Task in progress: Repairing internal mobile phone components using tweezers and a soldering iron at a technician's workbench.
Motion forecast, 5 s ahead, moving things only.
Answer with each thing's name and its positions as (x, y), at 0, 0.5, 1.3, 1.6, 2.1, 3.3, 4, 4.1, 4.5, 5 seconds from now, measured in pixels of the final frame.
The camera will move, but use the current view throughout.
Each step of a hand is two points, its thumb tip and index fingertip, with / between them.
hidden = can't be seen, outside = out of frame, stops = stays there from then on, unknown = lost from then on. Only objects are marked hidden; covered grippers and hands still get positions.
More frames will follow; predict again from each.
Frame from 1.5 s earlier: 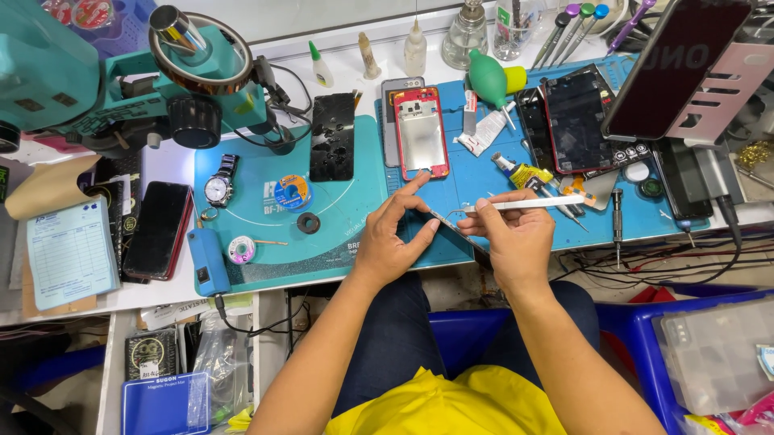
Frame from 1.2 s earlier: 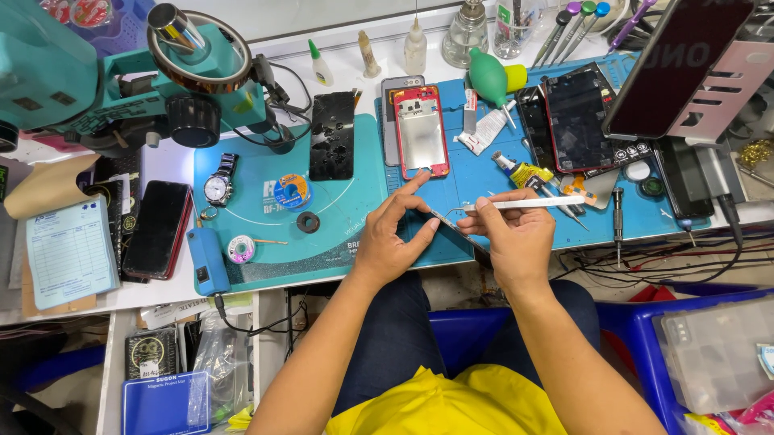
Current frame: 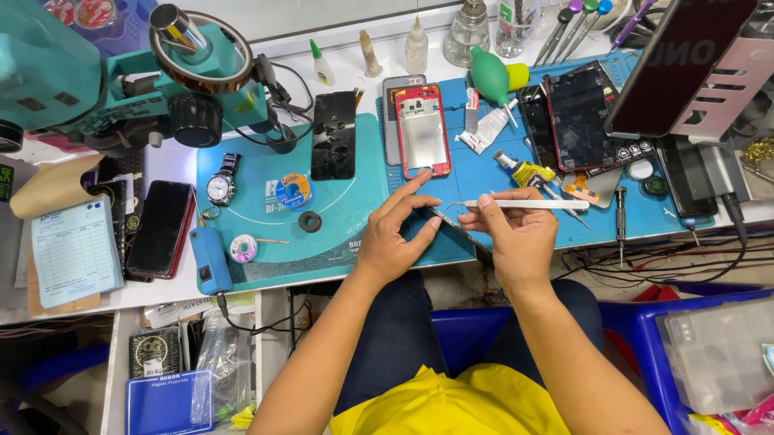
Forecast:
left hand: (438, 219)/(439, 204) (435, 213)/(439, 206) (440, 202)/(444, 198) (440, 199)/(443, 194) (440, 200)/(444, 192) (445, 216)/(443, 184) (446, 219)/(440, 184) (446, 219)/(438, 182) (447, 221)/(434, 194) (446, 221)/(436, 205)
right hand: (483, 195)/(489, 199) (486, 195)/(491, 197) (501, 189)/(507, 190) (501, 188)/(508, 189) (500, 189)/(506, 189) (481, 190)/(487, 195) (478, 198)/(483, 200) stops

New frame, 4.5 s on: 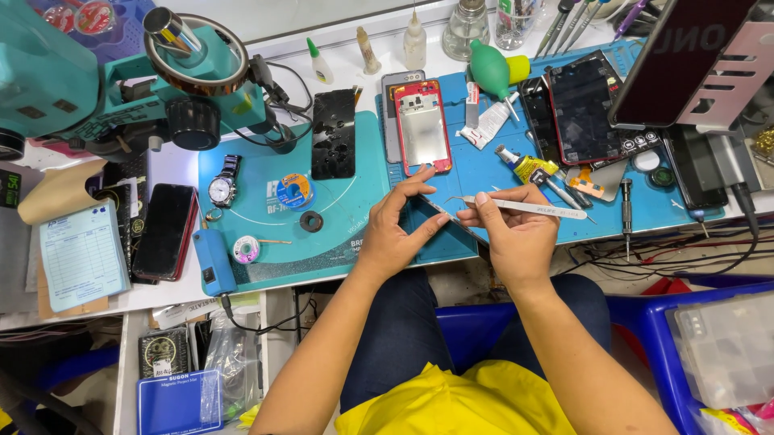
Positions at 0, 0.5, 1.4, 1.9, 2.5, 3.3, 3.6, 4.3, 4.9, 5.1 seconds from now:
left hand: (448, 218)/(434, 191) (447, 218)/(437, 202) (447, 217)/(430, 201) (448, 222)/(433, 202) (435, 209)/(434, 203) (436, 208)/(433, 204) (436, 208)/(433, 199) (436, 209)/(432, 199) (446, 223)/(434, 198) (446, 222)/(435, 196)

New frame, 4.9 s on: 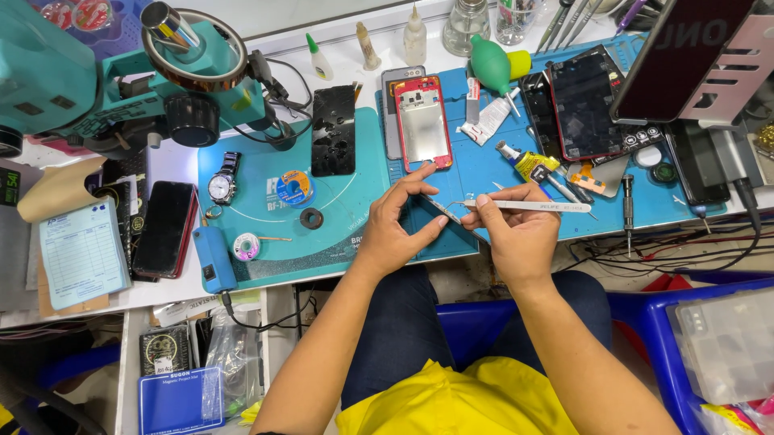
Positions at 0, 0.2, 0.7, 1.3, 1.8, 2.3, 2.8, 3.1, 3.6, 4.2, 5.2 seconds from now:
left hand: (447, 219)/(435, 195) (446, 219)/(436, 193) (446, 220)/(434, 197) (445, 219)/(430, 204) (446, 218)/(431, 206) (446, 218)/(440, 207) (445, 219)/(444, 208) (445, 219)/(436, 204) (448, 219)/(437, 198) (432, 204)/(431, 190) (442, 196)/(444, 201)

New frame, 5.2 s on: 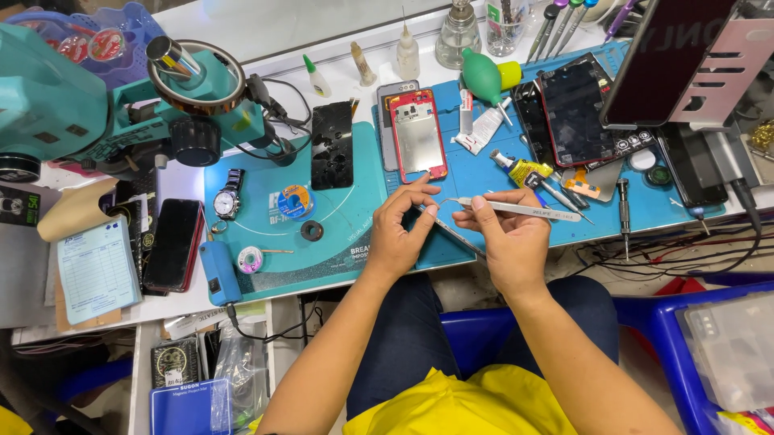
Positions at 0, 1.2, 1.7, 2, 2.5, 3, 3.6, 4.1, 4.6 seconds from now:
left hand: (435, 205)/(437, 210) (433, 211)/(431, 212) (439, 212)/(437, 213) (422, 228)/(422, 228) (425, 212)/(428, 214) (431, 213)/(430, 213) (430, 214)/(432, 214) stops
right hand: (477, 198)/(485, 199) (436, 208)/(433, 202) (320, 203)/(298, 203) (355, 211)/(358, 195) (364, 220)/(367, 216) (399, 165)/(400, 162) (442, 163)/(414, 141) (645, 132)/(639, 139) outside

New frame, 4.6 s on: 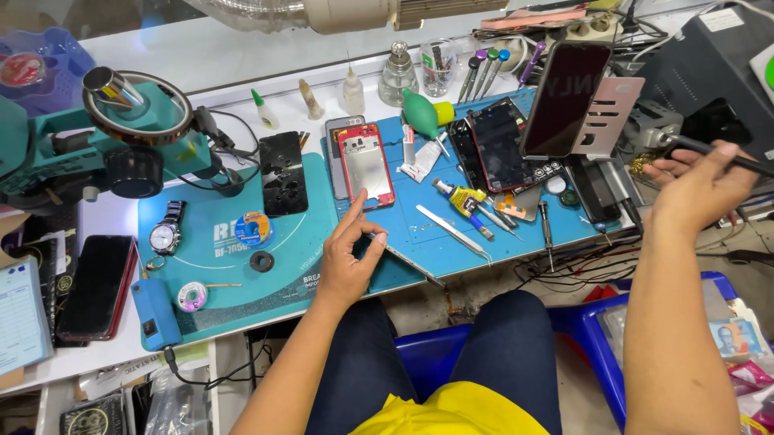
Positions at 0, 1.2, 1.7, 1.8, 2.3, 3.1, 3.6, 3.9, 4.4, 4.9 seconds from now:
black corded soldering iron: (714, 151) (460, 204) (458, 201) (458, 201) (457, 202) stops
right hand: (729, 150)/(715, 145) (443, 195)/(436, 189) (445, 190)/(438, 191) (445, 190)/(438, 191) (443, 191)/(437, 191) (443, 192)/(438, 192) (444, 191)/(438, 194) (442, 191)/(437, 194) (437, 193)/(433, 196) (448, 194)/(440, 196)

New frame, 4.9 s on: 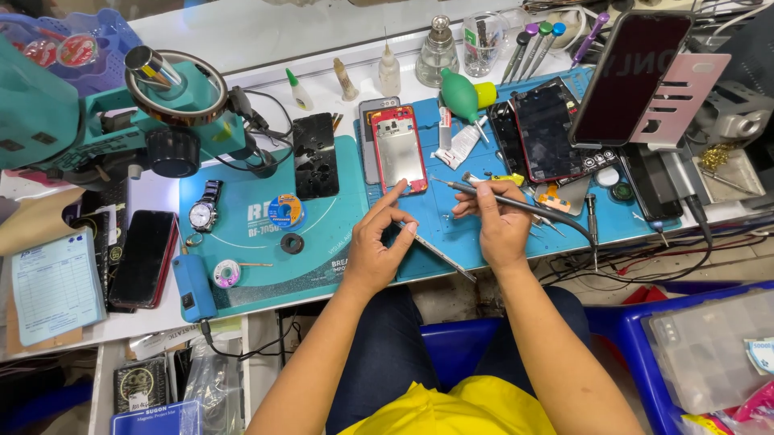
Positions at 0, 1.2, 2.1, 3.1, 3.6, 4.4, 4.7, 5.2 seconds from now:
black corded soldering iron: (498, 198) (496, 233) (484, 242) stops
right hand: (484, 183)/(475, 185) (471, 216)/(476, 219) (458, 217)/(459, 240) stops

